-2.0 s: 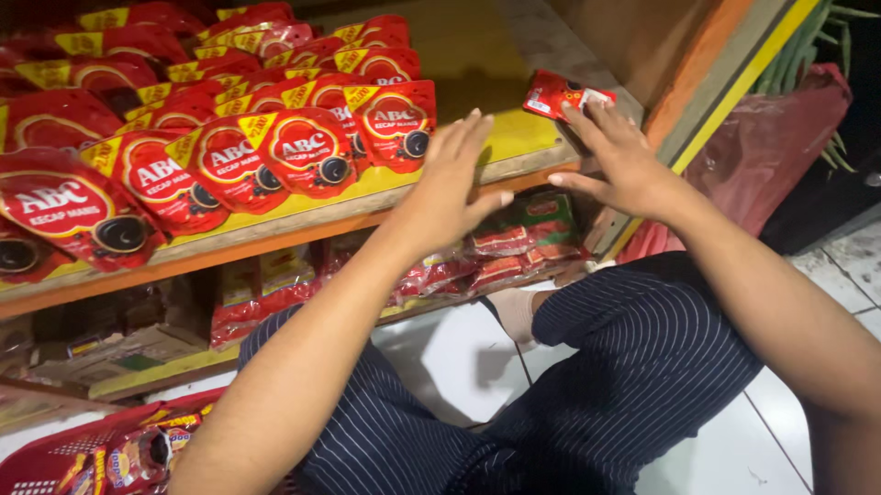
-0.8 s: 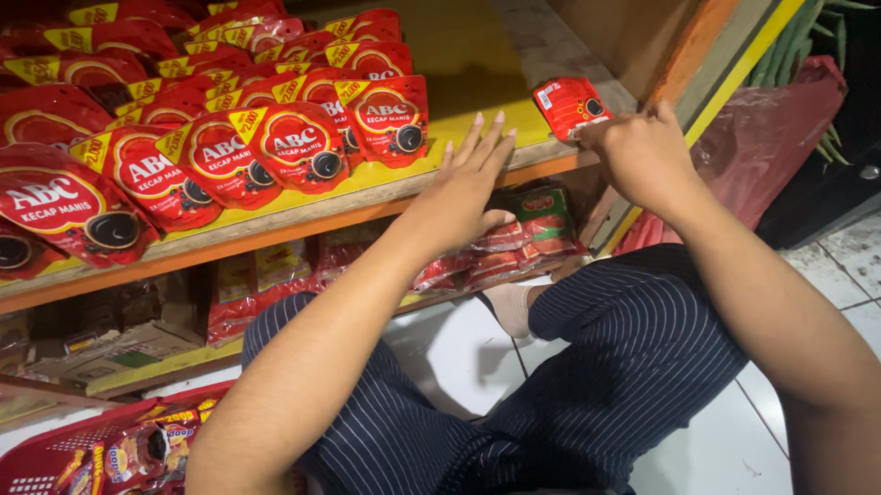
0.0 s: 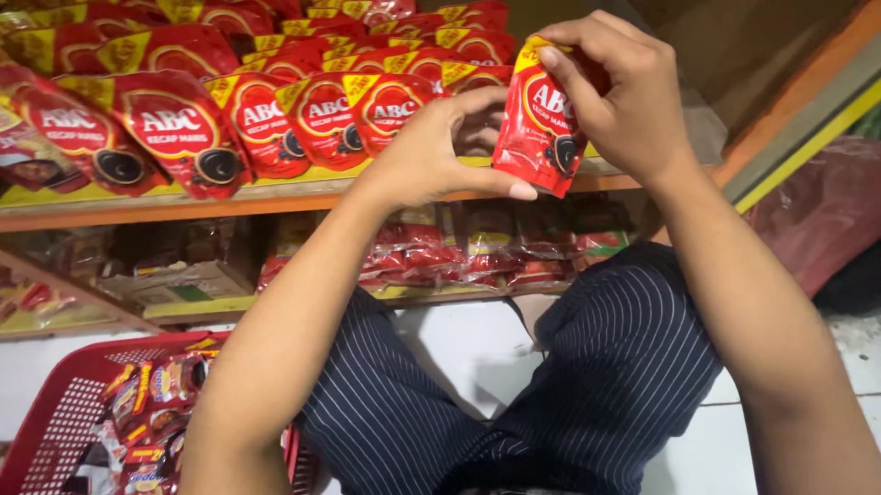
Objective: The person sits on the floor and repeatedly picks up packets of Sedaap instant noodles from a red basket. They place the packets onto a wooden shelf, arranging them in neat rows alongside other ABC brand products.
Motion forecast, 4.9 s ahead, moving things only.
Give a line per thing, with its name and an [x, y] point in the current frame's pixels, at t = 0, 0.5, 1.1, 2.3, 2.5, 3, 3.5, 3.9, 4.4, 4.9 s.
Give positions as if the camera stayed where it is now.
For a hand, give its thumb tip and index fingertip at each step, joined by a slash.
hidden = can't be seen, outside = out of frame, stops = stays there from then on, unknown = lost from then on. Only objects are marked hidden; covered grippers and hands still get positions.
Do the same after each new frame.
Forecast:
red ABC soy sauce pouch: [546, 117] [467, 117] [460, 121] [450, 110] [446, 133] [446, 133] [446, 133] [446, 133] hidden hidden
left hand: [523, 198]/[539, 108] [459, 105]/[467, 96] [405, 88]/[399, 63] [393, 152]/[396, 129] [396, 150]/[396, 134] [337, 126]/[326, 106] [263, 170]/[240, 149] [177, 284]/[166, 270] [223, 416]/[206, 405] [363, 405]/[308, 397]
right hand: [553, 54]/[553, 41] [475, 66]/[473, 40] [474, 112]/[477, 105] [463, 159]/[424, 111] [449, 160]/[421, 89] [355, 169]/[323, 82] [289, 210]/[224, 131] [229, 275]/[150, 213] [264, 413]/[227, 411] [328, 406]/[295, 392]

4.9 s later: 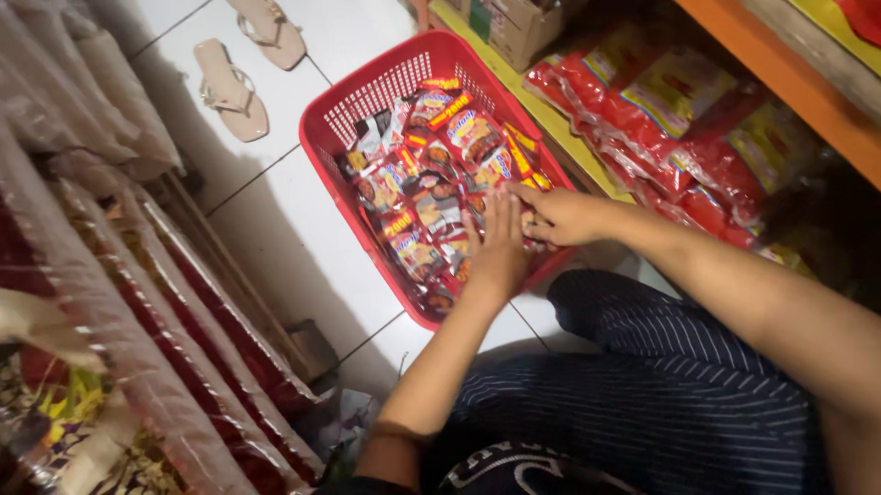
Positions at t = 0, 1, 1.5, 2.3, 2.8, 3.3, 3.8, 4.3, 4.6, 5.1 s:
dark red Sedaap packet: hidden hidden hidden hidden [528, 214] [528, 214] [520, 220] [538, 216] [666, 223] hidden
dark red Sedaap packet: hidden [489, 138] [504, 166] [505, 163] [452, 156] [444, 145] [413, 138] [419, 129] [533, 107] outside
dark red Sedaap packet: hidden hidden hidden [488, 102] [427, 105] [426, 101] [382, 102] [391, 87] [523, 44] hidden
left hand: [540, 250]/[509, 198] [459, 152]/[460, 115] [433, 123]/[443, 150] [456, 133]/[482, 116] [435, 123]/[437, 123] [429, 115]/[433, 120] [384, 109]/[392, 111] [393, 99]/[398, 98] [518, 64]/[516, 63] unknown
right hand: [526, 226]/[507, 185] [511, 207]/[471, 162] [535, 169]/[492, 137] [531, 146]/[485, 132] [544, 164]/[531, 117] [533, 162]/[528, 116] [534, 200]/[520, 170] [541, 188]/[541, 171] [635, 163]/[625, 140] outside

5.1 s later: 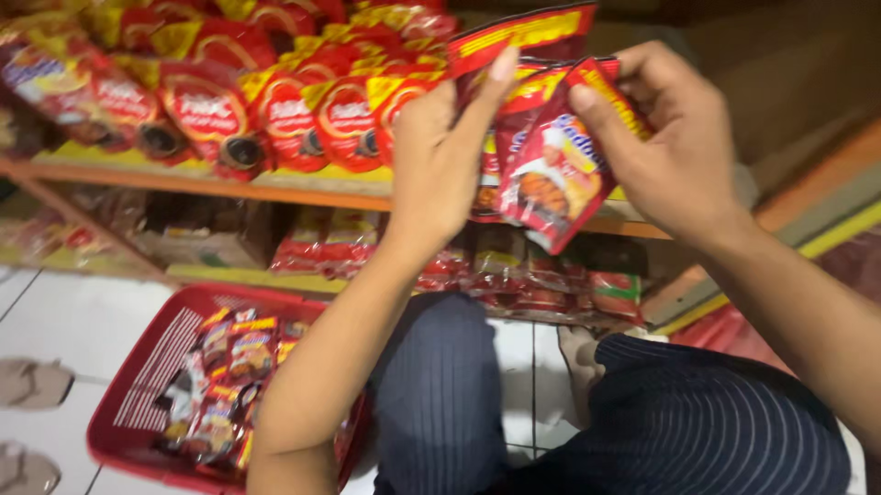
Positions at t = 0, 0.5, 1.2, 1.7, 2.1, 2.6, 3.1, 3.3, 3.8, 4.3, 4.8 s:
dark red Sedaap packet: [557, 165] [700, 154] [685, 135] [639, 135] [626, 135] [601, 118] [625, 58] stops
dark red Sedaap packet: [519, 117] [649, 109] [551, 108] [530, 95] [511, 94] [524, 104] [543, 120] [589, 145] [657, 84] [604, 128] [590, 129]
dark red Sedaap packet: [489, 186] [573, 214] [484, 170] [473, 164] [461, 166] [469, 176] [476, 156] [479, 149] [486, 130] stops
dark red Sedaap packet: [520, 41] [509, 40] [497, 39] [450, 29] [426, 33] [439, 45] [503, 43] [555, 71] [494, 43] stops
left hand: [504, 73]/[518, 73] [626, 102]/[609, 151] [486, 53]/[487, 107] [448, 43]/[469, 80] [432, 37]/[462, 66] [446, 51]/[471, 80] [485, 57]/[472, 117] [538, 83]/[524, 132] [448, 50]/[450, 106] [437, 43]/[456, 103] [438, 49]/[450, 109]
right hand: [578, 92]/[590, 89] [688, 93]/[692, 100] [668, 85]/[671, 88] [607, 117]/[626, 95] [618, 117]/[621, 122] [606, 94]/[602, 106] [675, 41]/[673, 30] [603, 116]/[623, 58] [680, 46]/[688, 40] [616, 90]/[617, 94] [570, 182]/[603, 76]

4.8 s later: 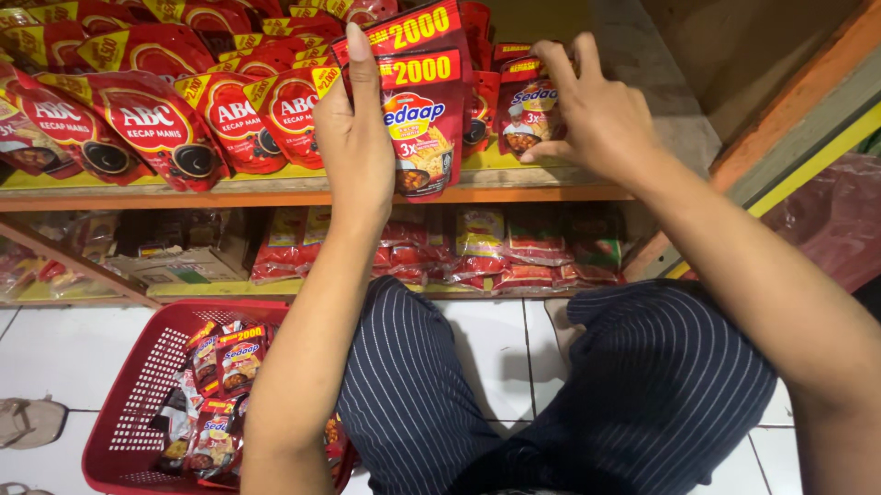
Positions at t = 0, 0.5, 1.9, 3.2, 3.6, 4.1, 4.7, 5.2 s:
dark red Sedaap packet: [529, 110] [524, 96] [538, 32] stops
dark red Sedaap packet: [420, 129] [425, 132] [539, 128] [539, 109] [538, 105] [528, 77] [521, 50] [521, 50]
dark red Sedaap packet: [410, 36] [418, 38] [494, 99] [437, 116] [445, 118] [442, 120] [471, 134] [531, 84]
left hand: [355, 45]/[383, 106] [361, 49]/[392, 101] [536, 82]/[511, 117] [417, 51]/[423, 77] [428, 53]/[432, 76] [422, 58]/[430, 83] [469, 77]/[470, 87] [452, 74]/[458, 72]
right hand: [525, 164]/[542, 51] [517, 147]/[528, 34] [562, 73]/[597, 58] [561, 74]/[593, 43] [530, 164]/[516, 137] [517, 138]/[506, 111] [534, 117]/[534, 52] [574, 45]/[571, 41]

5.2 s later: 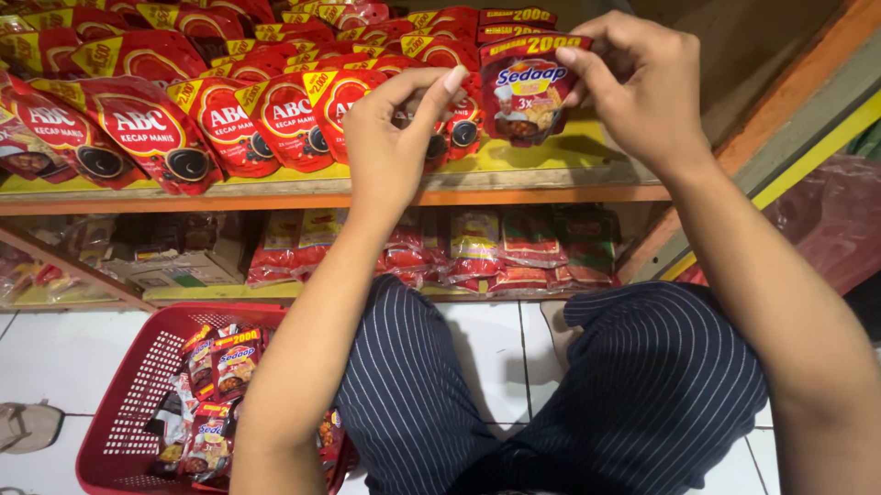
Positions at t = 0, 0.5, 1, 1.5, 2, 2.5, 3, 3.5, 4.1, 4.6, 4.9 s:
dark red Sedaap packet: hidden hidden hidden hidden hidden [303, 347] [339, 374] [309, 393] [315, 392] [325, 386] [331, 386]
bunch of red Sedaap packets: hidden hidden hidden [188, 367] [188, 367] [188, 367] [188, 367] [188, 367] [188, 367] [226, 358] [201, 358]
left hand: [452, 79]/[458, 77] [435, 68]/[449, 66] [390, 164]/[390, 140] [189, 370]/[198, 363] [264, 369]/[205, 371] [268, 358]/[261, 347] [273, 376]/[267, 349] [271, 368]/[266, 370] [194, 352]/[211, 353] [250, 370]/[223, 372] [211, 356]/[192, 351]
right hand: [573, 52]/[570, 48] [550, 69]/[552, 71] [420, 123]/[424, 115] [259, 353]/[231, 346] [306, 350]/[281, 339] [305, 342]/[305, 323] [342, 358]/[329, 355] [306, 380]/[305, 372] [320, 394]/[289, 379] [320, 368]/[291, 361] [328, 370]/[305, 361]

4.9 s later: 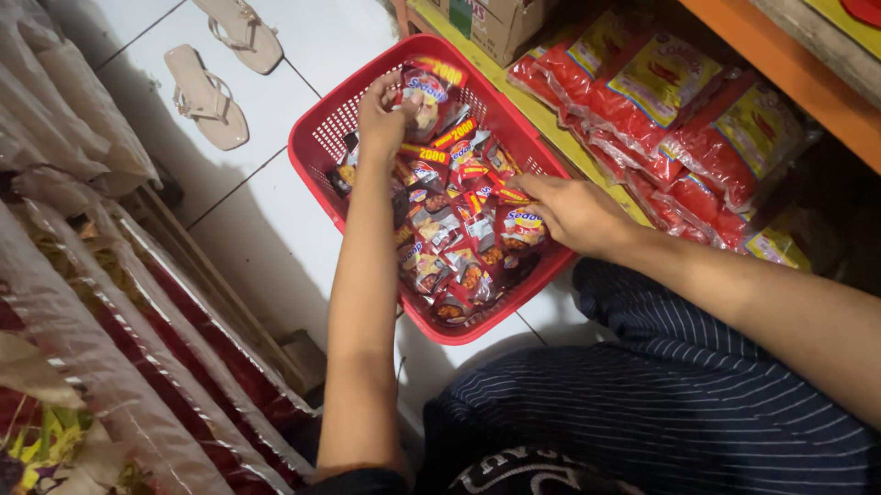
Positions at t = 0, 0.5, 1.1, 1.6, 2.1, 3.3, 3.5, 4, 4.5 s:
dark red Sedaap packet: [520, 224] [526, 224] [526, 225] [526, 228] [547, 192] outside outside outside outside
bunch of red Sedaap packets: [425, 96] [438, 180] [455, 180] [463, 179] [506, 128] outside outside outside outside
left hand: [422, 99]/[408, 79] [431, 176]/[420, 142] [452, 179]/[437, 145] [459, 169]/[444, 142] [480, 119]/[481, 116] outside outside outside outside
right hand: [530, 209]/[516, 182] [534, 207]/[521, 185] [535, 210]/[525, 190] [537, 211]/[525, 193] [555, 156]/[554, 135] outside outside outside outside

